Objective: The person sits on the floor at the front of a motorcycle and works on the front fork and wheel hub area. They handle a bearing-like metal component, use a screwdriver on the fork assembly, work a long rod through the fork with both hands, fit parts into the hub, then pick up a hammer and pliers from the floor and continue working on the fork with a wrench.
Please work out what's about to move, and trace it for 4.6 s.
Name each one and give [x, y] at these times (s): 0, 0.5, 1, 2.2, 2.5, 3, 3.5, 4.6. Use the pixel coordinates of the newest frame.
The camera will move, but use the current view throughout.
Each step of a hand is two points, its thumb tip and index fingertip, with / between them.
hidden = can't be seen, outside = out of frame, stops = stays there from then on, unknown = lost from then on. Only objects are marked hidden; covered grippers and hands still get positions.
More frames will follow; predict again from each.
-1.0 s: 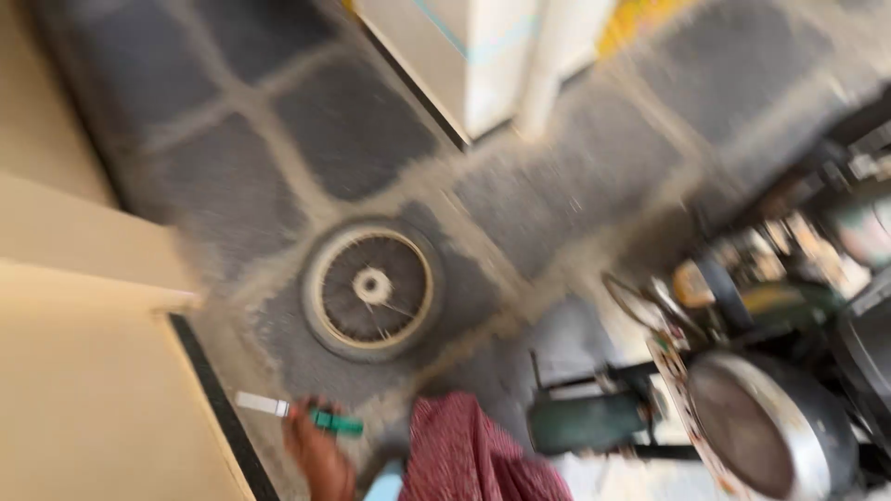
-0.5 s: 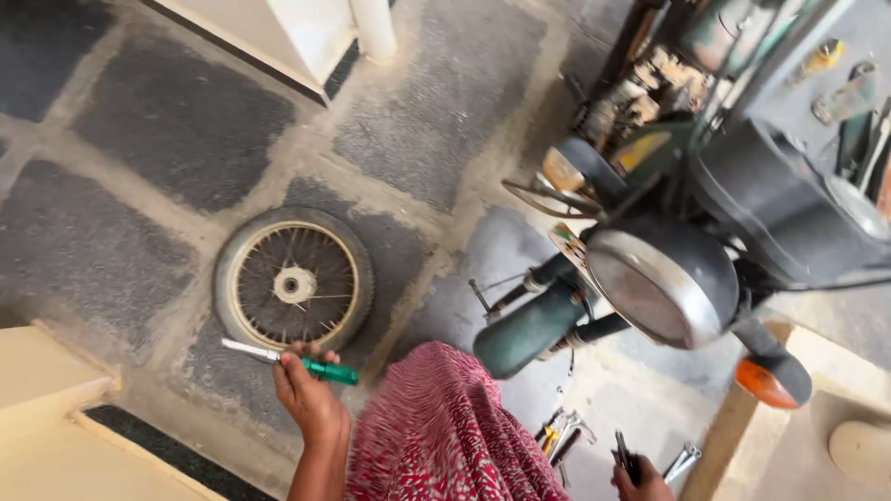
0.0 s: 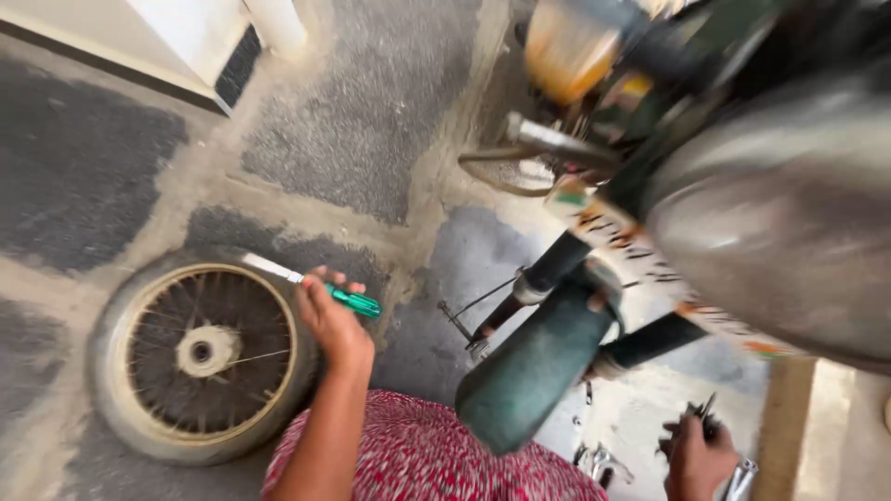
green-handled screwdriver: [313, 285] [378, 301] [431, 342] [334, 331] [336, 331] [362, 330] [455, 328] [499, 320]
dark metal pliers: [700, 424] [685, 311] [607, 397] [573, 402] [555, 394] [555, 387] [680, 388] [617, 292]
left hand: [310, 279]/[327, 276] [373, 285]/[387, 292] [429, 324]/[444, 329] [336, 325]/[346, 320] [332, 321]/[343, 318] [360, 321]/[370, 313] [468, 327]/[471, 325] [509, 337]/[510, 315]
right hand: [686, 416]/[685, 416] [704, 298]/[705, 300] [615, 373]/[611, 371] [575, 402]/[572, 387] [559, 396]/[559, 387] [560, 383]/[559, 380] [696, 374]/[693, 364] [631, 315]/[629, 295]

